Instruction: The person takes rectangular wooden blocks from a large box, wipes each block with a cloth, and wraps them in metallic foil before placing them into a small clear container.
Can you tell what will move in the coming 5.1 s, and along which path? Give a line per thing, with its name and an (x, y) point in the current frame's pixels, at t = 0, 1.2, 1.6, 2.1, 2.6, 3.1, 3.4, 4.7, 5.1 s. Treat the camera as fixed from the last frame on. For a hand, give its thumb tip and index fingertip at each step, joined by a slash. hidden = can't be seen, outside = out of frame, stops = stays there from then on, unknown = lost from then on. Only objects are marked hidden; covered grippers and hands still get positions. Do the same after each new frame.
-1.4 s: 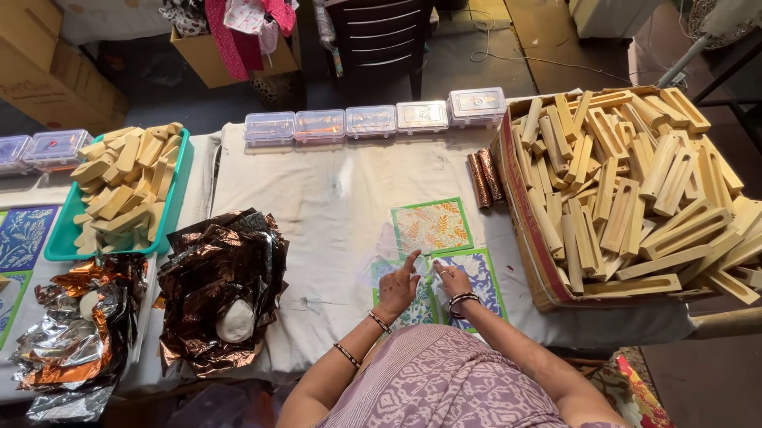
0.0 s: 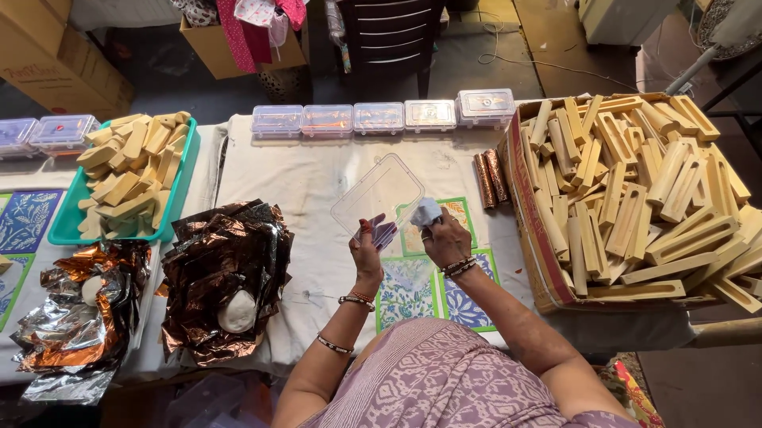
clear hinged plastic container: (383, 204) (391, 201) (396, 206) (395, 212) (397, 220) (411, 236) (404, 231) (415, 224) (389, 193)
pale blue-grey cloth: (426, 213) (427, 227) (409, 250) (389, 255) (411, 244) (437, 183) (426, 190) (446, 239) (432, 219)
left hand: (362, 218)/(383, 216) (363, 217)/(383, 214) (368, 219)/(388, 218) (358, 215)/(379, 217) (359, 211)/(366, 194) (390, 223)/(399, 204) (378, 218)/(387, 199) (369, 223)/(409, 230) (369, 203)/(381, 185)
right hand: (423, 232)/(422, 225) (419, 238)/(428, 240) (406, 262)/(411, 259) (388, 276)/(384, 257) (399, 269)/(412, 259) (426, 198)/(428, 188) (419, 219)/(415, 202) (455, 239)/(448, 238) (423, 233)/(423, 219)

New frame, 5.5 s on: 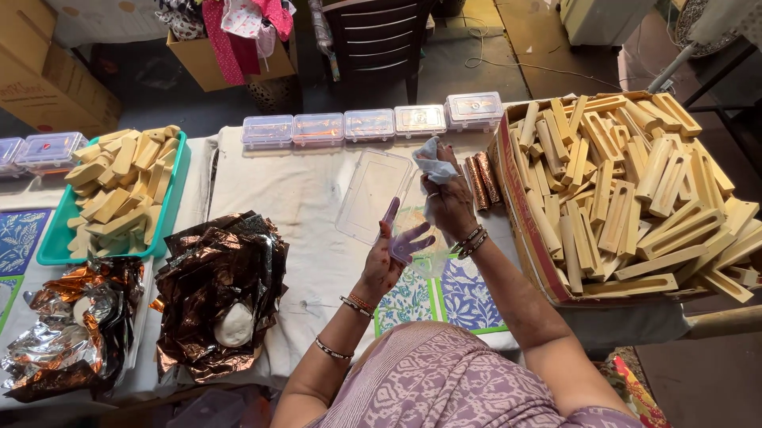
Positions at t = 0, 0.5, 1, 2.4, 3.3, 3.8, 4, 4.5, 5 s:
clear hinged plastic container: (393, 208) (387, 205) (407, 231) (438, 186) (422, 203) (417, 209) (410, 211) (409, 239) (412, 251)
pale blue-grey cloth: (433, 164) (424, 184) (396, 199) (433, 219) (424, 238) (431, 224) (427, 250) (491, 250) (501, 276)
left hand: (378, 220)/(399, 204) (390, 228)/(402, 212) (412, 260)/(402, 221) (383, 225)/(372, 211) (408, 239)/(409, 227) (397, 238)/(402, 230) (386, 235)/(394, 233) (383, 236)/(388, 236) (390, 273)/(370, 251)
right hand: (420, 185)/(417, 168) (419, 199)/(416, 180) (406, 219)/(394, 195) (421, 233)/(438, 209) (434, 218)/(431, 221) (429, 236)/(427, 225) (427, 248)/(433, 250) (487, 254)/(497, 252) (456, 287)/(461, 271)

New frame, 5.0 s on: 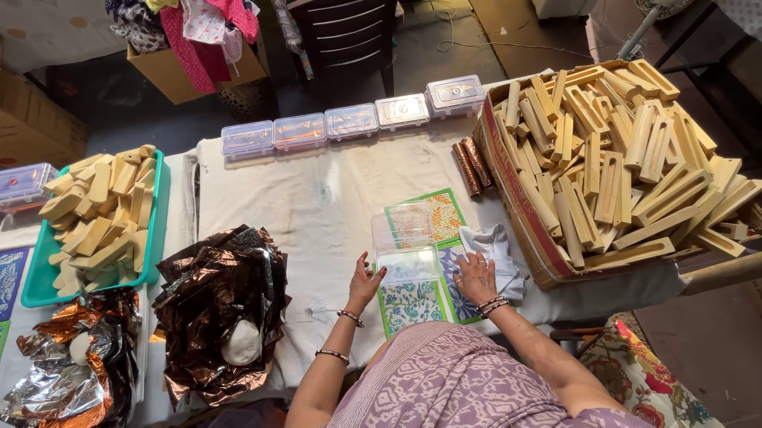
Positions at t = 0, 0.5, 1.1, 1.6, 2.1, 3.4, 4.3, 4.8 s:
pale blue-grey cloth: (498, 259) (494, 257) (526, 237) stops
copper foil-wrapped block: (467, 169) (467, 169) (467, 169) (467, 169) (467, 169) (416, 198) (416, 207) (416, 207)
left hand: (388, 270)/(364, 250) (378, 274)/(367, 257) (382, 267)/(374, 257) (380, 273)/(370, 262) (377, 274)/(369, 263) (398, 216)/(384, 196) (398, 198)/(393, 194) (404, 205)/(398, 198)
right hand: (455, 276)/(458, 259) (457, 254)/(461, 246) (479, 186)/(484, 178) (475, 182)/(481, 173) (470, 184)/(480, 171) (463, 197)/(448, 196) (458, 206)/(446, 190) (459, 197)/(450, 189)

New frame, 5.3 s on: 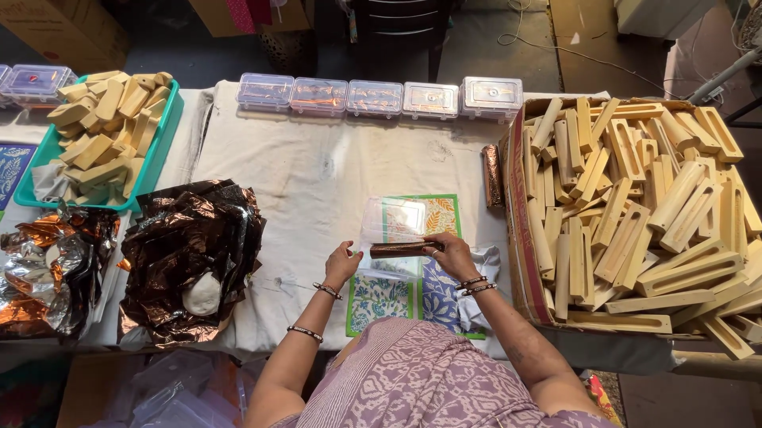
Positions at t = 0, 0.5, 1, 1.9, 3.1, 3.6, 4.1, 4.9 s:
copper foil-wrapped block: (402, 250) (393, 259) (393, 260) (398, 267) stops
copper foil-wrapped block: (492, 176) (492, 176) (492, 176) (492, 176) (491, 175) (433, 180) (408, 216) (407, 210)
left hand: (363, 251)/(353, 240) (367, 262)/(364, 248) (368, 263)/(365, 237) (340, 260)/(344, 263) (340, 262)/(345, 265) (344, 230)/(339, 222) (379, 208)/(380, 194) (368, 199)/(371, 197)
right hand: (425, 248)/(425, 236) (419, 260)/(416, 252) (424, 262)/(416, 256) (485, 193)/(496, 180) (484, 201)/(493, 183) (463, 195)/(455, 186) (453, 211)/(434, 206) (440, 219)/(436, 198)

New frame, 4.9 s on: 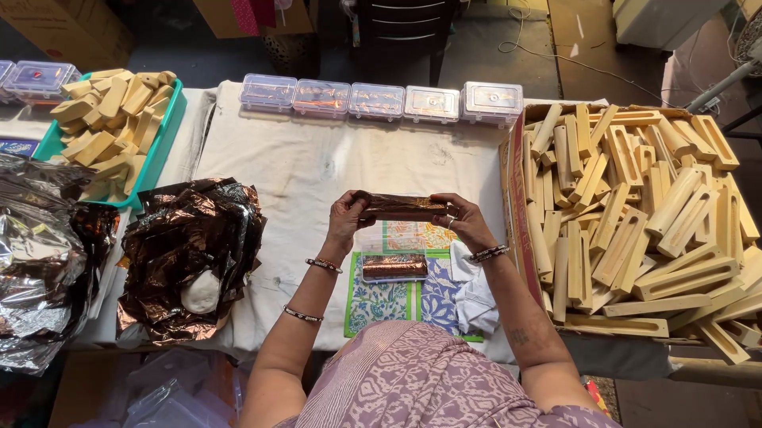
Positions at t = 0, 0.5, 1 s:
copper foil-wrapped block: (404, 208) (407, 220) (400, 247)
left hand: (365, 197)/(368, 195) (376, 214)/(375, 213) (369, 244)/(366, 240)
right hand: (437, 218)/(433, 197) (438, 216)/(432, 212) (426, 242)/(422, 235)

